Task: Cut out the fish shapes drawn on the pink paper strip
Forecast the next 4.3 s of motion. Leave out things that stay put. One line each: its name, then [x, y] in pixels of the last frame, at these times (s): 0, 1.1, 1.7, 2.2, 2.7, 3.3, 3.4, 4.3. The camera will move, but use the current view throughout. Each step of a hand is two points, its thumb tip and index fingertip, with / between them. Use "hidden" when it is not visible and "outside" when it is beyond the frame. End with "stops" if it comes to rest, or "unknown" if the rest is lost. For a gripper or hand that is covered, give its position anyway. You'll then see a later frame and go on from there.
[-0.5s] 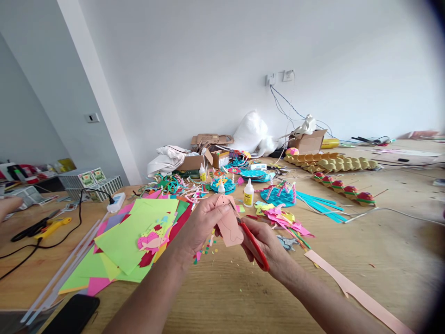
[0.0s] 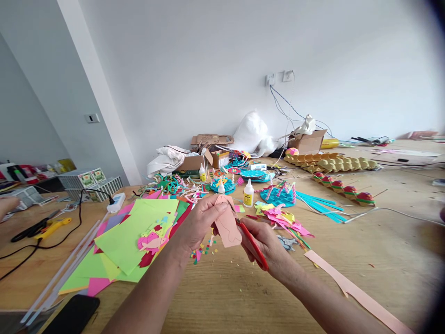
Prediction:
pink paper piece with fish drawing: [227, 223] [225, 227] [224, 232] [222, 234] [220, 238] [212, 240] [211, 241] [207, 244]
left hand: [229, 204]/[230, 213] [230, 205]/[227, 217] [231, 208]/[227, 219] [230, 209]/[224, 221] [231, 213]/[224, 226] [227, 218]/[219, 229] [226, 219]/[218, 229] [226, 224]/[223, 234]
right hand: [231, 225]/[239, 243] [231, 227]/[244, 244] [229, 227]/[244, 244] [226, 230]/[242, 246] [227, 231]/[242, 248] [228, 236]/[246, 251] [228, 236]/[247, 250] [229, 240]/[251, 250]

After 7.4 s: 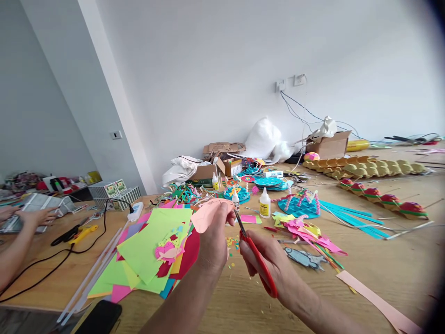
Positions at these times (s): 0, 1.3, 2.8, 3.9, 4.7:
pink paper piece with fish drawing: [210, 214] [220, 219] [218, 215] [218, 214] [218, 211]
red-handled scissors: [252, 250] [258, 242] [259, 243] stops
left hand: [226, 204]/[229, 214] [238, 207]/[240, 214] [236, 207]/[239, 212] [237, 208]/[241, 216] [236, 207]/[239, 211]
right hand: [234, 242]/[247, 260] [241, 230]/[249, 248] [240, 232]/[254, 253] [241, 230]/[251, 250] [242, 229]/[252, 250]

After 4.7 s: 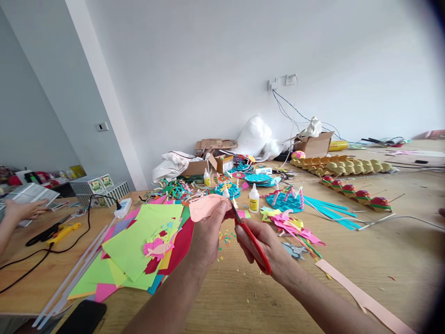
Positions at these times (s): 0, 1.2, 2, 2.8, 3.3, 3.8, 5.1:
left hand: [226, 202]/[229, 205] [228, 202]/[231, 206] [225, 203]/[227, 211] [224, 203]/[229, 216] [223, 204]/[229, 215] [219, 202]/[222, 211] [223, 202]/[226, 214]

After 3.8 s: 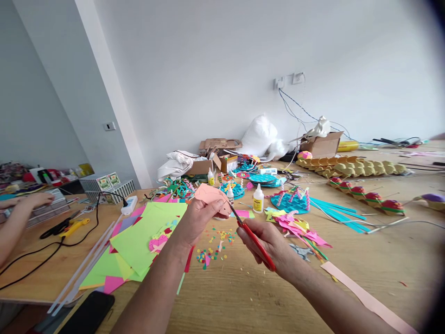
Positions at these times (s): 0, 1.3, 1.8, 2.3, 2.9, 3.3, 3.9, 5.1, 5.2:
left hand: [224, 201]/[227, 210] [228, 201]/[231, 213] [230, 203]/[232, 219] [229, 203]/[230, 214] [229, 203]/[229, 218] [226, 202]/[228, 212] [227, 203]/[227, 218] [226, 200]/[226, 211] [227, 199]/[226, 213]

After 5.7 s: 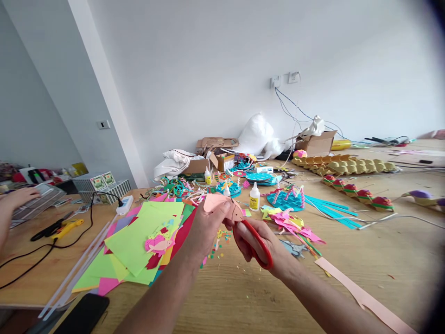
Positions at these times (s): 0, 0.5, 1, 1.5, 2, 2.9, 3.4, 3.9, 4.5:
left hand: [234, 202]/[231, 218] [232, 203]/[233, 220] [231, 202]/[231, 220] [228, 202]/[225, 219] [229, 203]/[225, 222] [228, 207]/[220, 222] [228, 208]/[217, 224] [227, 209]/[218, 224] [228, 211]/[221, 226]
right hand: [234, 220]/[241, 244] [233, 221]/[232, 236] [233, 222]/[238, 240] [230, 224]/[243, 242] [230, 227]/[244, 242] stops

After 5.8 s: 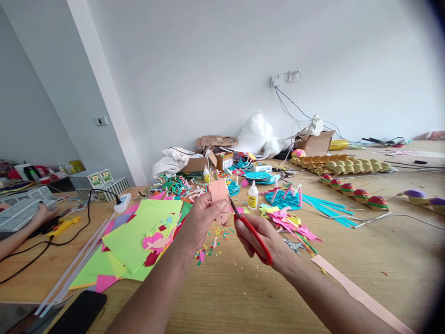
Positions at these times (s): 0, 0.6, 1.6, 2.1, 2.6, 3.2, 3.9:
pink paper piece with fish drawing: [220, 197] [220, 195] [227, 187] [226, 193] [225, 194] stops
left hand: [230, 201]/[226, 208] [229, 200]/[224, 206] [227, 196]/[226, 199] [222, 194]/[222, 199] [222, 195]/[222, 197] [222, 196]/[220, 199] [220, 197]/[221, 202]
right hand: [230, 218]/[242, 240] [230, 218]/[243, 237] [233, 215]/[242, 238] [227, 223]/[243, 243] [227, 225]/[245, 247] [229, 222]/[246, 245] [223, 231]/[246, 246]

